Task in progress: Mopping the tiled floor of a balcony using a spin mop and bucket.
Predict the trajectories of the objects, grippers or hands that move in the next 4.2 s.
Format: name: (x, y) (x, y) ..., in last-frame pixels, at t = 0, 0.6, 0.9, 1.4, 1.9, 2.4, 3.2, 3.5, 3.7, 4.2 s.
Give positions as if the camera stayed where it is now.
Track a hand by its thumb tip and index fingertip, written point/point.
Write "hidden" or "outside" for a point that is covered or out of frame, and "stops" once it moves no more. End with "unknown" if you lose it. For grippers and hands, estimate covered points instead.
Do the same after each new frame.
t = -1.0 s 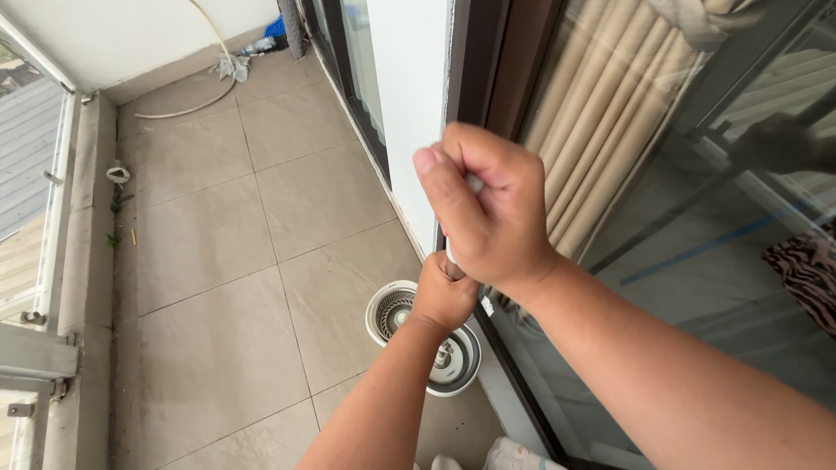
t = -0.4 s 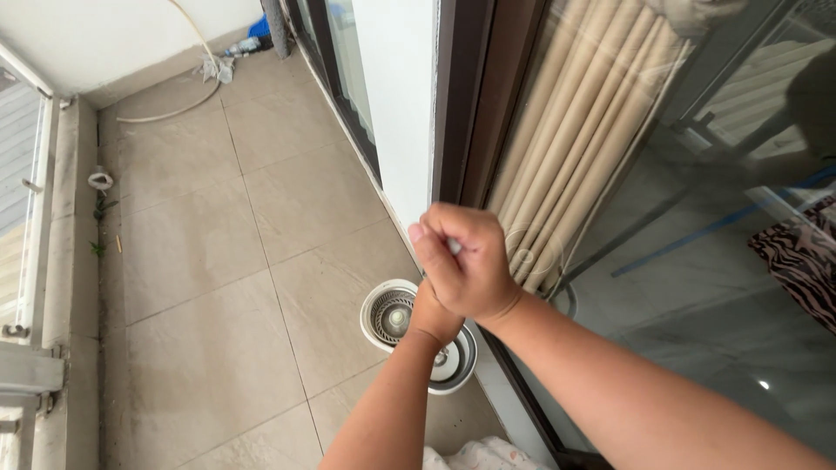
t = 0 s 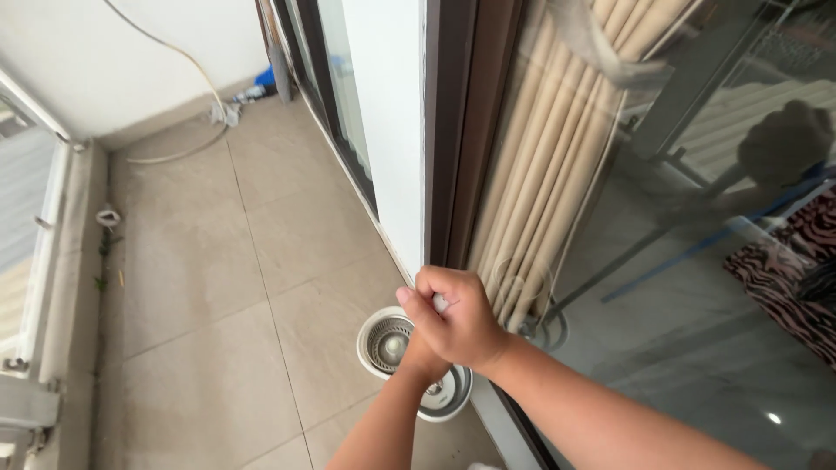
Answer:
spin mop with steel handle: (440, 326) (457, 235) (479, 225) (488, 197) (483, 141) (458, 164) (481, 184) (484, 181) (490, 176) (463, 200)
left hand: (469, 321)/(461, 292) (485, 225)/(467, 214) (481, 262)/(480, 249) (493, 208)/(491, 192) (499, 130)/(495, 111) (457, 184)/(458, 172) (473, 212)/(480, 198) (477, 208)/(483, 196) (485, 202)/(491, 190) (461, 226)/(467, 212)
right hand: (405, 288)/(436, 309) (434, 111)/(435, 118) (475, 19)/(484, 47) outside outside outside outside outside outside outside

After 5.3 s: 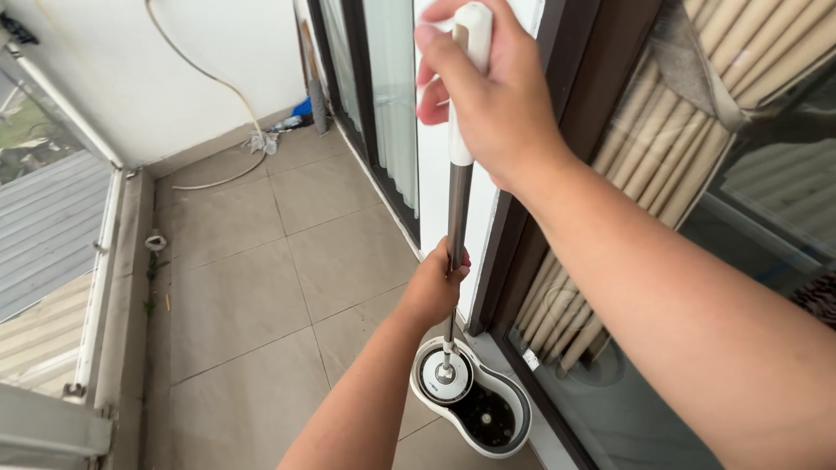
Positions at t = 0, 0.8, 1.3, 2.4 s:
spin mop with steel handle: (456, 235) (445, 196) (428, 234) (439, 290)
left hand: (466, 266)/(462, 260) (482, 192)/(468, 209) (458, 237)/(450, 243) (460, 289)/(455, 278)
right hand: (421, 37)/(426, 42) (420, 74)/(437, 99) (408, 154)/(422, 166) (416, 250)/(433, 263)

